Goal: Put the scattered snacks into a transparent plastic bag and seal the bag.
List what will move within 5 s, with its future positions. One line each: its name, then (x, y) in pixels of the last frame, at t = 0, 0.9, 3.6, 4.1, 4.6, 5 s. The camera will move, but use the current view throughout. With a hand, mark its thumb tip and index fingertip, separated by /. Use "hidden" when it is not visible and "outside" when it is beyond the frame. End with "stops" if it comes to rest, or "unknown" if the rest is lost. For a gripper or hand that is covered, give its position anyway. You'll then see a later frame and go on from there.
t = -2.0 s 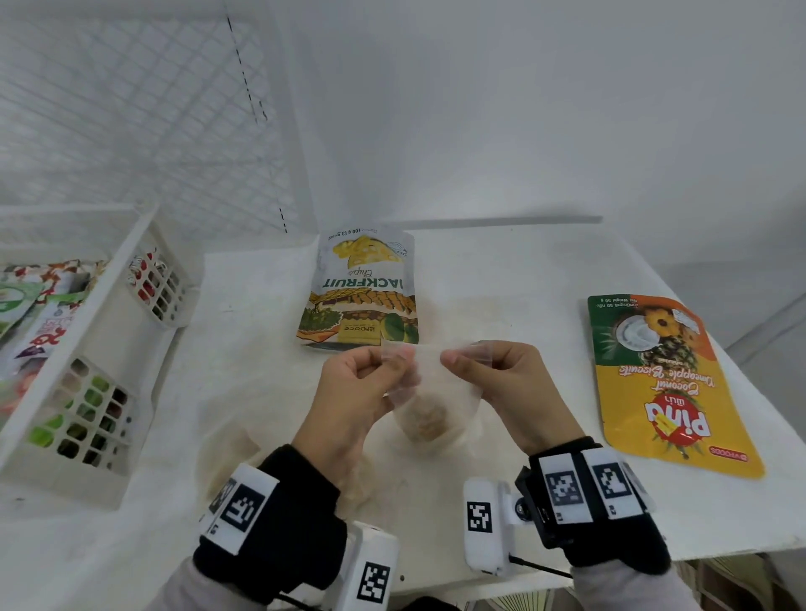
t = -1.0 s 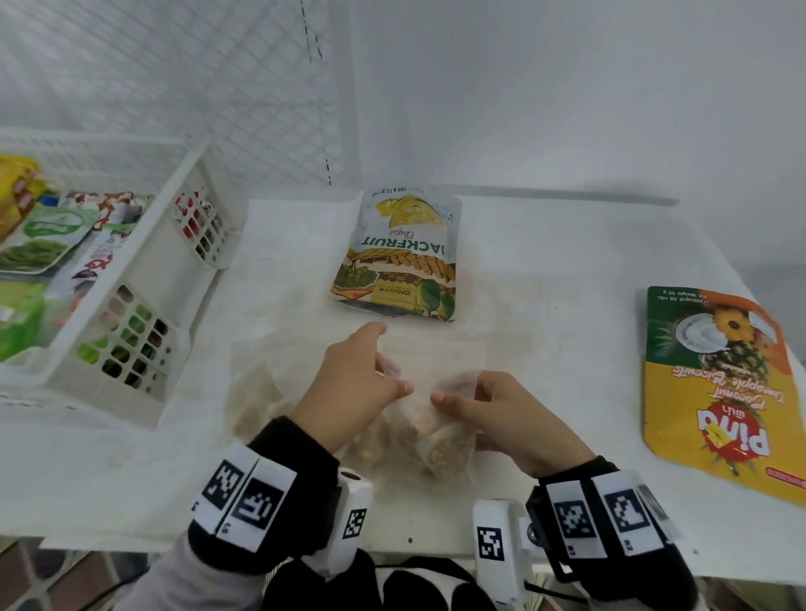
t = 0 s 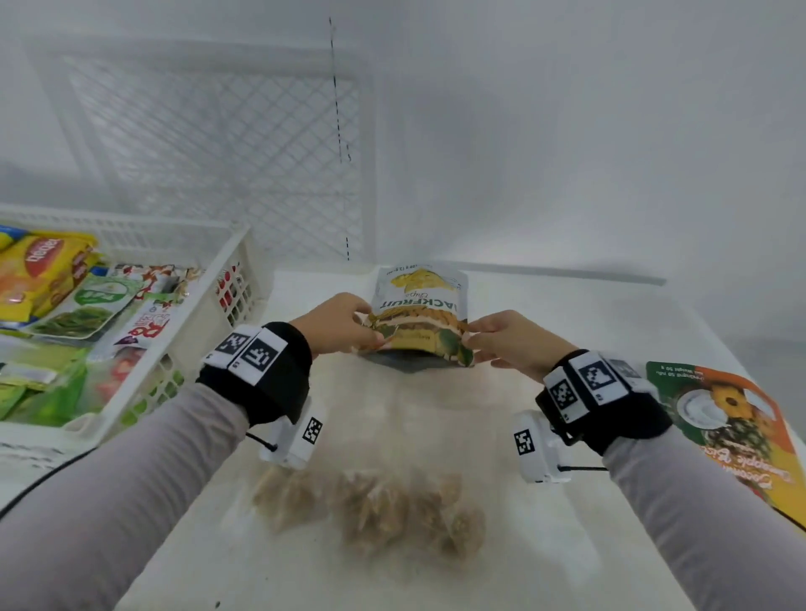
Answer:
small clear bag of snacks: (370, 504) (370, 504) (370, 504) (370, 504) (367, 496) (396, 483)
jackfruit chips pouch: (419, 315) (341, 310) (358, 313) (352, 311) (358, 318) (356, 317)
left hand: (382, 337)/(377, 319) (301, 305)/(342, 272) (336, 333)/(389, 278) (323, 311)/(370, 276) (325, 313)/(371, 272) (323, 319)/(369, 272)
right hand: (462, 335)/(456, 343) (411, 316)/(422, 295) unknown

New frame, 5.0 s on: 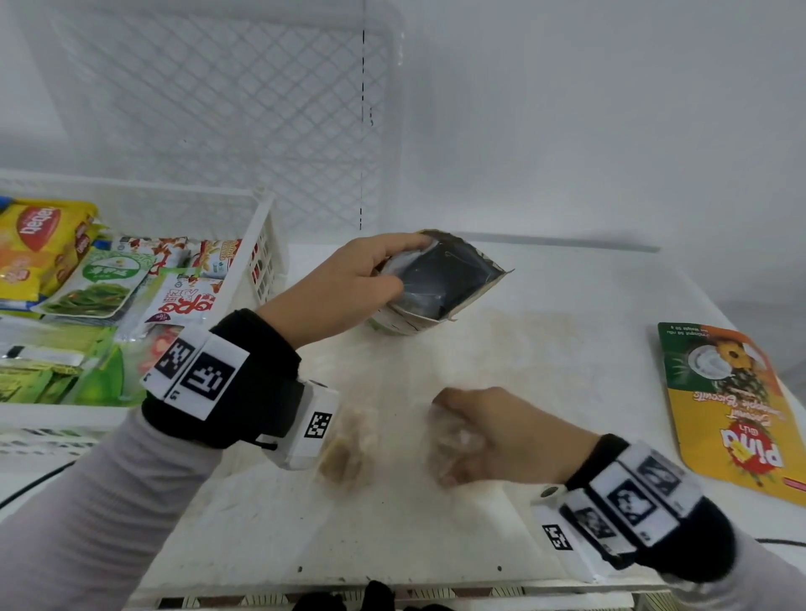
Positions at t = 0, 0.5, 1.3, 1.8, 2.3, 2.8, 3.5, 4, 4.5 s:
small clear bag of snacks: (453, 443) (441, 251) hidden hidden hidden hidden hidden hidden hidden
small clear bag of snacks: (346, 451) (346, 451) (346, 451) (346, 451) (346, 451) (345, 454) (451, 374) (435, 265) hidden
jackfruit chips pouch: (435, 282) (422, 309) (446, 270) (448, 275) (421, 274) (421, 277) (427, 275) (415, 305) (444, 299)
left hand: (391, 286)/(441, 237) (406, 298)/(444, 278) (416, 302)/(465, 237) (414, 293)/(462, 240) (378, 274)/(431, 231) (373, 275)/(428, 232) (387, 282)/(435, 240) (410, 289)/(459, 250) (427, 314)/(469, 257)
right hand: (441, 481)/(437, 420) (420, 273)/(442, 223) (417, 311)/(417, 308) (465, 315)/(439, 316) (380, 382)/(354, 378) (355, 463)/(329, 401) (440, 396)/(431, 325) (438, 280)/(454, 271) (427, 325)/(427, 330)

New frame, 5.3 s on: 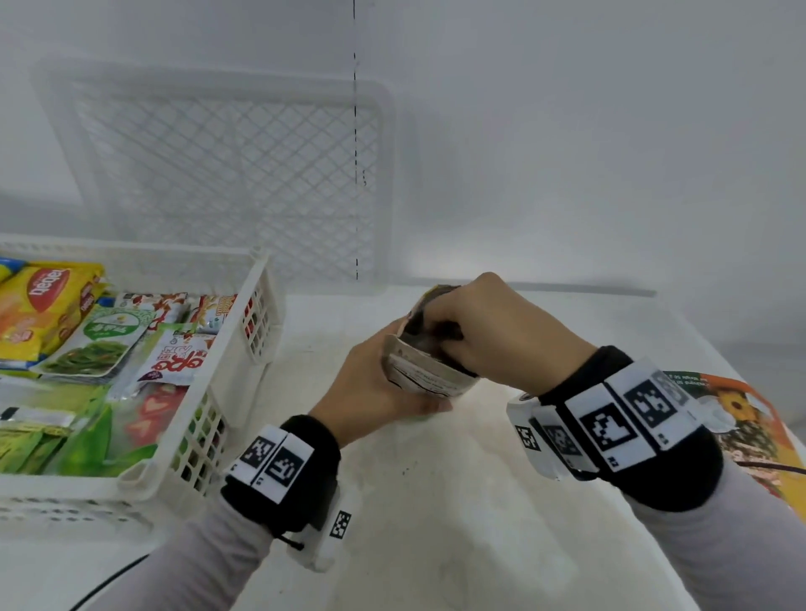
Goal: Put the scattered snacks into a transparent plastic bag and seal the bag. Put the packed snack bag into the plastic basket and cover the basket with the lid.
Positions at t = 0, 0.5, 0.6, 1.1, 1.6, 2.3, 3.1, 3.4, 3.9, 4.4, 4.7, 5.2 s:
jackfruit chips pouch: (426, 359) (426, 375) (424, 375) (422, 359) (444, 385) (441, 412) (457, 374) (454, 449) (448, 450) (486, 442) (494, 433) (505, 436)
orange Pina pineapple biscuit pouch: (743, 435) (743, 435) (743, 435) (743, 435) (743, 435) (743, 435) (743, 435) (743, 435) (743, 435) (743, 435) outside outside
left hand: (449, 405)/(441, 332) (446, 386)/(424, 376) (446, 383)/(413, 377) (437, 364)/(432, 335) (414, 323)/(437, 319) (400, 316)/(416, 320) (428, 292)/(427, 274) (431, 334)/(433, 330) (437, 341)/(435, 349) (481, 337)/(472, 345) (495, 330)/(483, 337) (504, 330)/(492, 340)
right hand: (442, 333)/(419, 337) (441, 366)/(403, 383) (432, 363)/(397, 373) (450, 357)/(444, 350) (494, 294)/(512, 255) (494, 314)/(495, 309) (499, 314)/(479, 317) (496, 351)/(473, 349) (484, 352)/(469, 353) (630, 360)/(619, 350) (756, 444)/(796, 430) (736, 455)/(771, 459)

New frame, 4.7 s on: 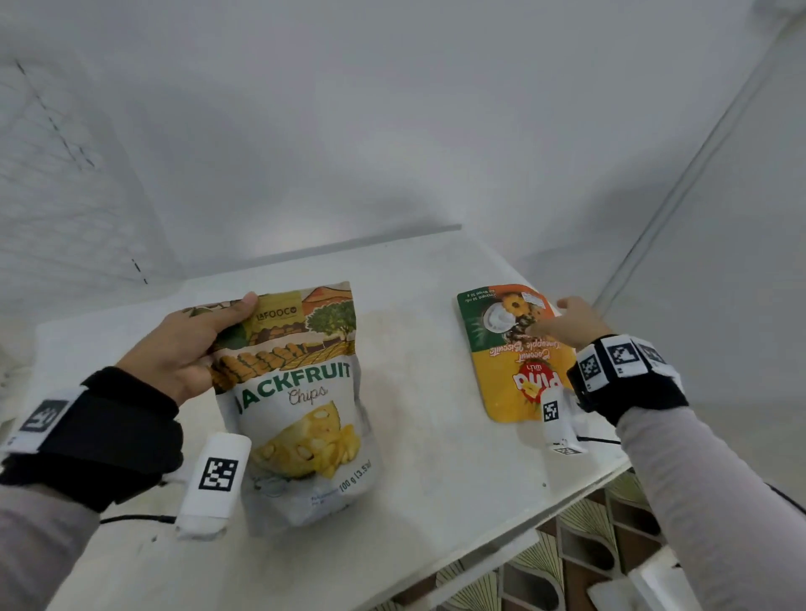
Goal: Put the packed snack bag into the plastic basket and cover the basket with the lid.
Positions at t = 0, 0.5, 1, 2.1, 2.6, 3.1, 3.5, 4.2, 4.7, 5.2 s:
jackfruit chips pouch: (297, 403) (303, 402) (276, 369) hidden outside outside outside hidden outside outside
orange Pina pineapple biscuit pouch: (516, 353) (516, 352) (478, 320) outside outside outside outside outside stops
left hand: (263, 299)/(267, 310) (269, 297)/(270, 310) (236, 273)/(245, 288) unknown
right hand: (526, 332)/(553, 311) (519, 345)/(545, 340) (504, 307)/(505, 300) outside outside outside outside outside outside outside

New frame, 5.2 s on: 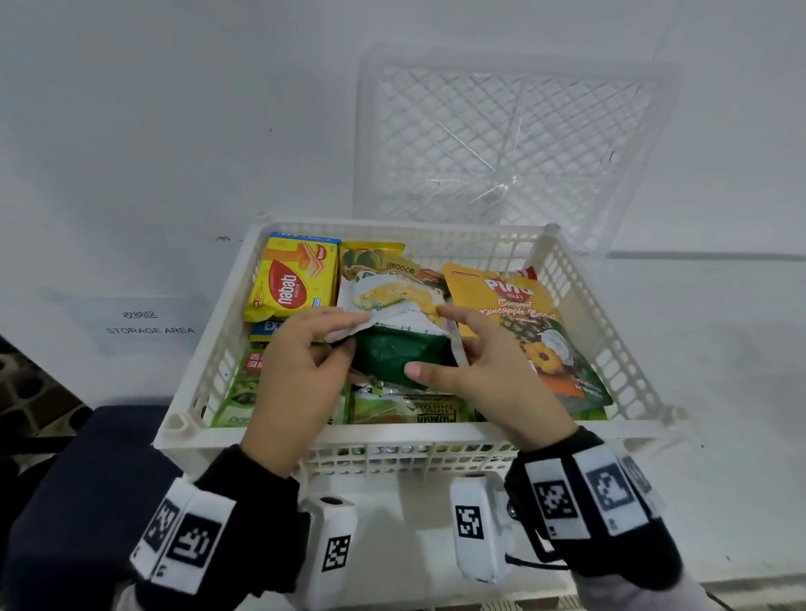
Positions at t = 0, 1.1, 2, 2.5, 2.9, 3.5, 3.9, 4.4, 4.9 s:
jackfruit chips pouch: (395, 315) (389, 307) (392, 341) (400, 328) (400, 337) (408, 344) (404, 337) (407, 297) (360, 346)
left hand: (353, 340)/(376, 313) (338, 345)/(361, 322) (370, 350)/(368, 306) (377, 361)/(367, 300) (392, 394)/(402, 325) (432, 299)/(436, 261) (447, 263)/(424, 256) (418, 193)/(400, 209) (284, 298)/(292, 250)
right hand: (407, 367)/(432, 308) (446, 351)/(441, 326) (438, 332)/(441, 346) (455, 317)/(454, 338) (415, 330)/(454, 314) (438, 343)/(441, 318) (448, 353)/(443, 311) (472, 313)/(456, 312) (455, 309)/(436, 319)

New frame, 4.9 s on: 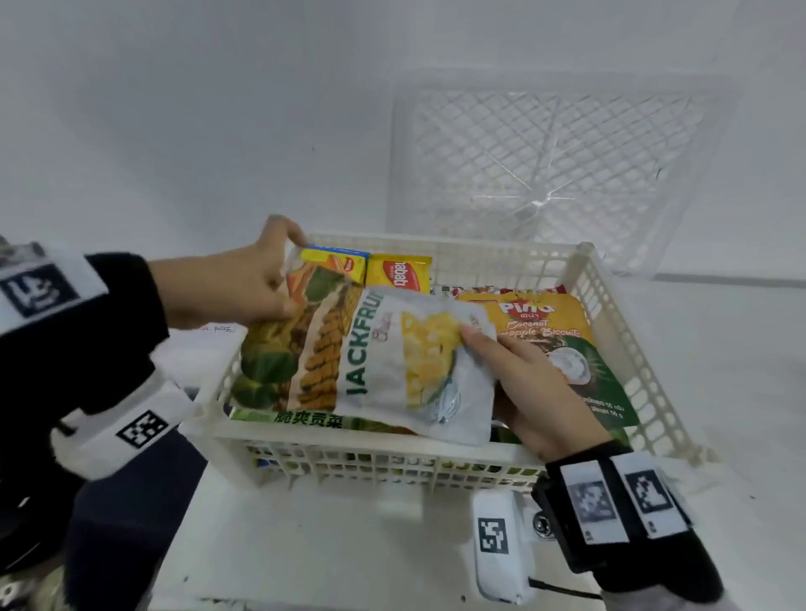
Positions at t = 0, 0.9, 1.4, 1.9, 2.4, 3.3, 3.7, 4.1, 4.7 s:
jackfruit chips pouch: (368, 355) (348, 383) (364, 375) (367, 375) (360, 379) (336, 365) stops
orange Pina pineapple biscuit pouch: (554, 355) (554, 355) (554, 355) (554, 355) (554, 355) (522, 348) (510, 357) (504, 367) (504, 367)
left hand: (302, 305)/(312, 261) (274, 370)/(297, 352) (371, 382)/(338, 329) (353, 397)/(351, 333) (296, 408)/(336, 329) (521, 399)/(517, 382) (509, 400)/(502, 387) (636, 334)/(652, 275) (397, 204)/(375, 177)
right hand: (464, 325)/(448, 334) (431, 362)/(432, 337) (385, 367)/(381, 332) (399, 391)/(389, 337) (436, 412)/(415, 345) (551, 384)/(545, 378) (541, 393)/(548, 378) (700, 352)/(641, 286) (669, 227)/(712, 195)

